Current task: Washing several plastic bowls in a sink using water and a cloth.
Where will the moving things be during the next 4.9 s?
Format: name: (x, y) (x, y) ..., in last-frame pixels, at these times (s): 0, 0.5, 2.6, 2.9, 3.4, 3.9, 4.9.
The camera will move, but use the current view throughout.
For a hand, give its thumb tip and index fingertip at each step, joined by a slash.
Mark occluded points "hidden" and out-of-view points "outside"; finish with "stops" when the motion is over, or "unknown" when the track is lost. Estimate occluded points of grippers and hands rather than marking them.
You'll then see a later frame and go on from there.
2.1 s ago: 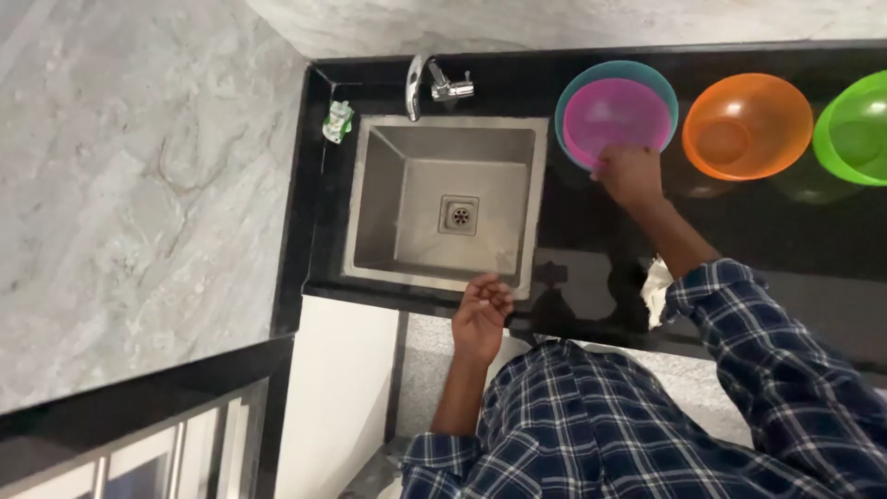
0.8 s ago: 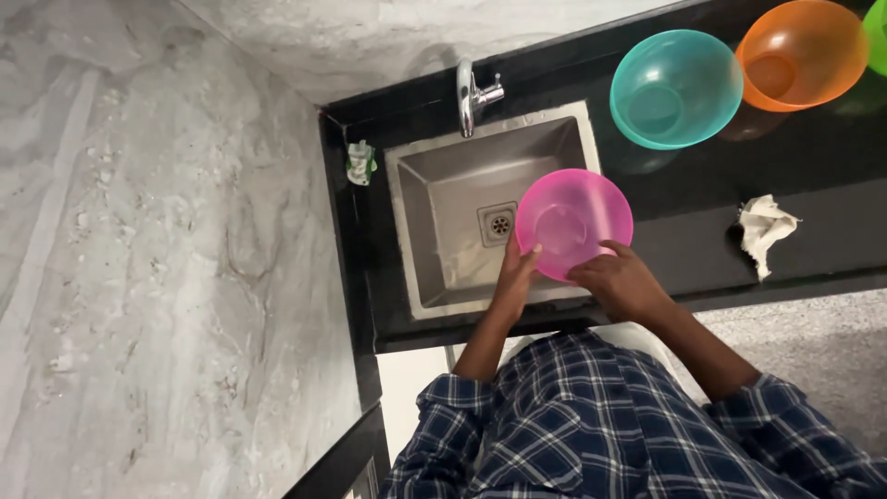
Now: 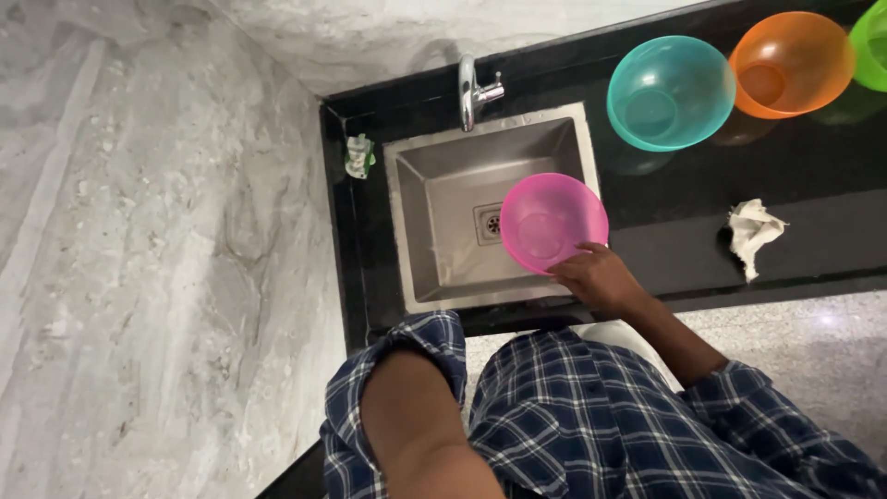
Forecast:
pink plastic bowl: (553, 225) (555, 218) (552, 219) (534, 184) (509, 212) (501, 204) (509, 238)
crumpled white cloth: (753, 233) (753, 233) (753, 233) (753, 233) (753, 233) (751, 210) (468, 235)
left hand: (490, 307)/(479, 278) (432, 213)/(427, 208) unknown
right hand: (556, 280)/(552, 272) (556, 274)/(554, 262) (557, 274)/(555, 264) (553, 255)/(545, 248) (537, 267)/(522, 263) (710, 248)/(725, 198) (480, 238)/(479, 221)

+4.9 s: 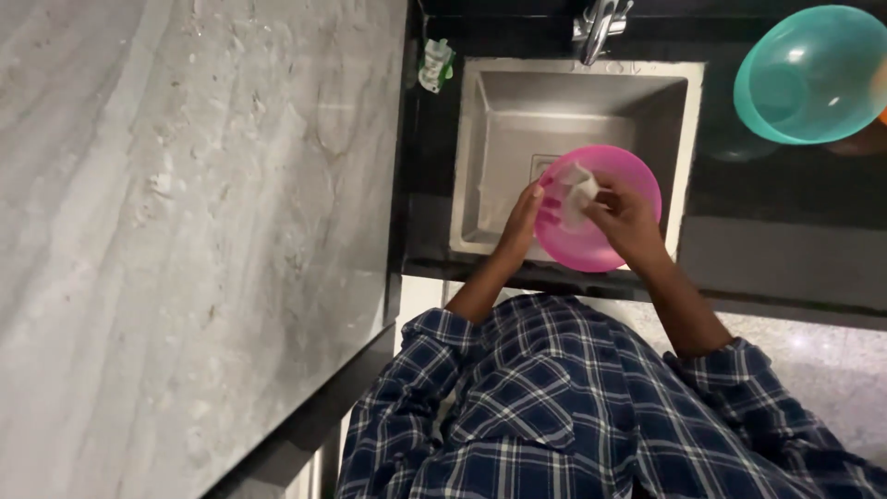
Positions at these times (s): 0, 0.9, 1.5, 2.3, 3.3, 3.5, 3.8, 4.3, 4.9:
pink plastic bowl: (597, 208) (575, 202) (569, 187) (593, 210) (561, 149) (560, 140) (563, 133) (562, 118) (563, 115)
crumpled white cloth: (578, 194) (681, 190) (716, 205) (576, 173) (744, 200) stops
left hand: (539, 190)/(551, 178) (522, 190)/(529, 180) (515, 180)/(525, 176) (542, 187)/(550, 179) (508, 142)/(517, 140) (509, 131)/(517, 132) (510, 126)/(520, 128) (512, 113)/(521, 118) (511, 111)/(521, 113)
right hand: (585, 201)/(585, 182) (692, 188)/(688, 176) (711, 211)/(724, 190) (576, 186)/(577, 165) (641, 89)/(656, 73) (605, 25)/(621, 3) (603, 25)/(606, 17) (605, 24)/(605, 28) (603, 31)/(608, 30)

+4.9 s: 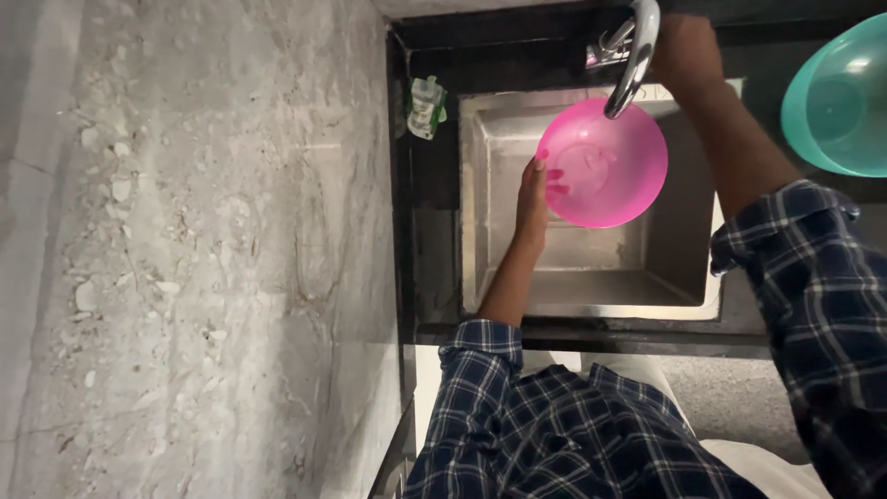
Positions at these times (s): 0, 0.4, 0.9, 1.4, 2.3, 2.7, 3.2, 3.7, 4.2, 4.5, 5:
pink plastic bowl: (601, 162) (605, 190) (596, 233) (643, 233) (621, 250) (631, 236) (626, 243) (610, 245) (614, 248) (625, 237) (600, 240)
chrome tap handle: (657, 47) (668, 49) (672, 59) stops
left hand: (539, 162)/(546, 152) (548, 185)/(549, 166) (553, 222)/(550, 196) (600, 271)/(574, 218) (574, 243)/(563, 204) (596, 273)/(572, 230) (580, 257)/(568, 222) (554, 243)/(557, 217) (566, 247)/(547, 211) (594, 269)/(562, 224) (550, 239)/(548, 216)
right hand: (649, 42)/(655, 40) (661, 48)/(664, 33) (595, 320)/(597, 269) (598, 289)/(595, 266) (601, 309)/(590, 283) (594, 299)/(584, 277) (603, 310)/(590, 285) (607, 310)/(598, 296) (607, 312)/(593, 290) (597, 301)/(591, 286) (608, 306)/(593, 291)

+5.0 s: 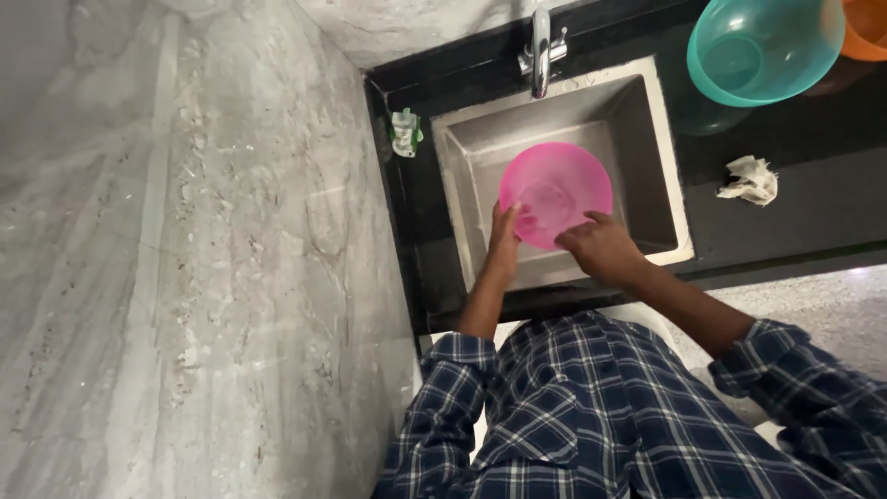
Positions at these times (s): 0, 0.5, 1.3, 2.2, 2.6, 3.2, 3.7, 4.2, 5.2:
pink plastic bowl: (556, 195) (553, 185) (570, 195) (532, 169) (539, 184) (531, 173) (521, 138) (503, 166) (528, 145)
left hand: (514, 205)/(513, 192) (503, 209)/(522, 189) (558, 217)/(526, 175) (505, 178)/(493, 177) (519, 200)/(504, 196) (506, 186)/(500, 185) (495, 135)/(497, 139) (479, 163)/(478, 166) (502, 146)/(501, 145)
right hand: (576, 247)/(561, 238) (572, 240)/(583, 181) (632, 183)/(603, 203) (558, 70)/(574, 37) (545, 23)/(551, 37) (563, 56)/(567, 42) (544, 47)/(556, 16) (525, 44)/(539, 10) (541, 43)/(538, 36)

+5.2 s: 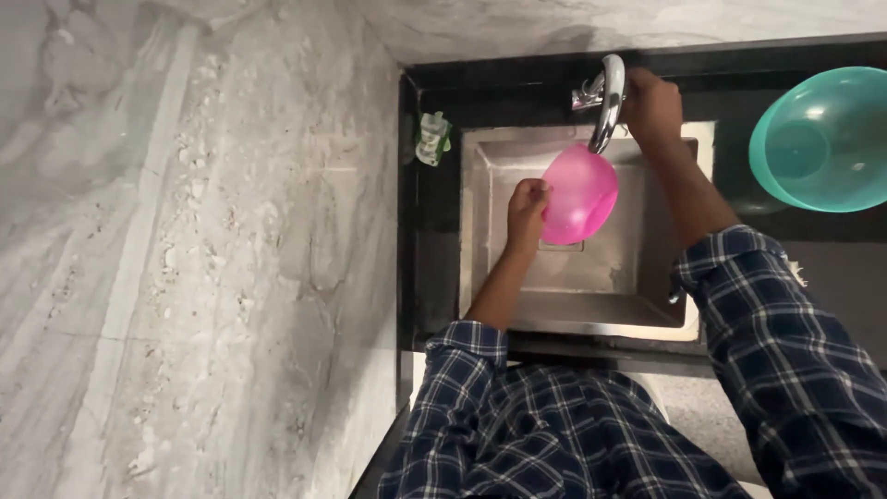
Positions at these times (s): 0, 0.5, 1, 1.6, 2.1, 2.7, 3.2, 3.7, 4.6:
pink plastic bowl: (577, 194) (575, 192) (567, 207) (597, 190) (620, 187) (545, 218) (567, 275) (565, 257) (548, 280)
left hand: (548, 188)/(547, 186) (545, 186)/(544, 185) (548, 188)/(547, 190) (608, 169)/(610, 155) (568, 210)/(562, 189) (530, 217)/(527, 211) (545, 282)/(548, 272) (555, 291)/(562, 283) (515, 294)/(501, 267)
right hand: (625, 86)/(624, 77) (625, 97)/(624, 87) (578, 201)/(582, 163) (592, 224)/(633, 173) (635, 216)/(632, 210) (615, 197)/(617, 187) (631, 86)/(631, 75) (625, 173)/(639, 157) (491, 192)/(488, 153)

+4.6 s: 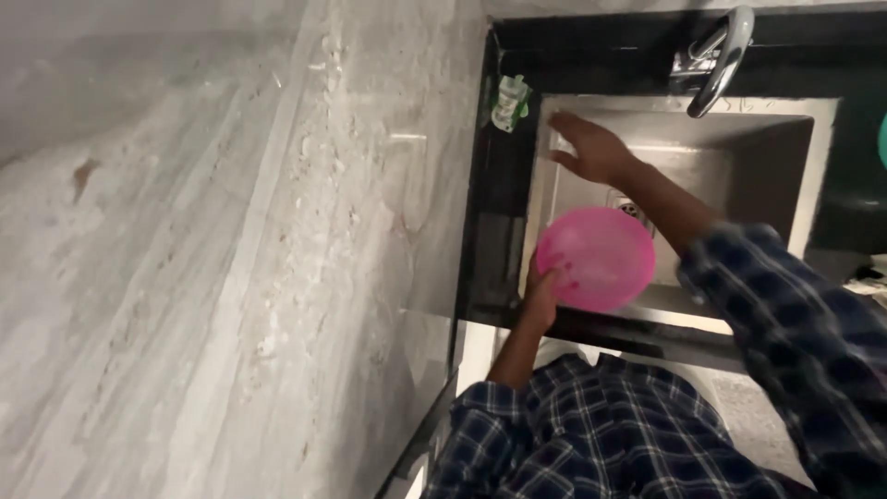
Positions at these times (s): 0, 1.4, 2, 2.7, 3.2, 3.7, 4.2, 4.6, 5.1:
pink plastic bowl: (595, 258) (653, 243) (660, 251) (654, 262) (631, 260) (638, 252) (644, 249) (636, 258) (630, 258)
left hand: (559, 269)/(546, 243) (618, 236)/(598, 198) (609, 266)/(593, 229) (617, 282)/(588, 237) (590, 260)/(573, 221) (596, 273)/(576, 234) (615, 281)/(584, 237) (595, 261)/(579, 227) (593, 265)/(580, 229)
right hand: (548, 159)/(549, 120) (632, 318)/(617, 280) (631, 318)/(618, 289) (620, 325)/(612, 295) (631, 322)/(611, 292) (612, 331)/(603, 293) (613, 312)/(611, 296) (633, 320)/(610, 292) (620, 324)/(604, 286)

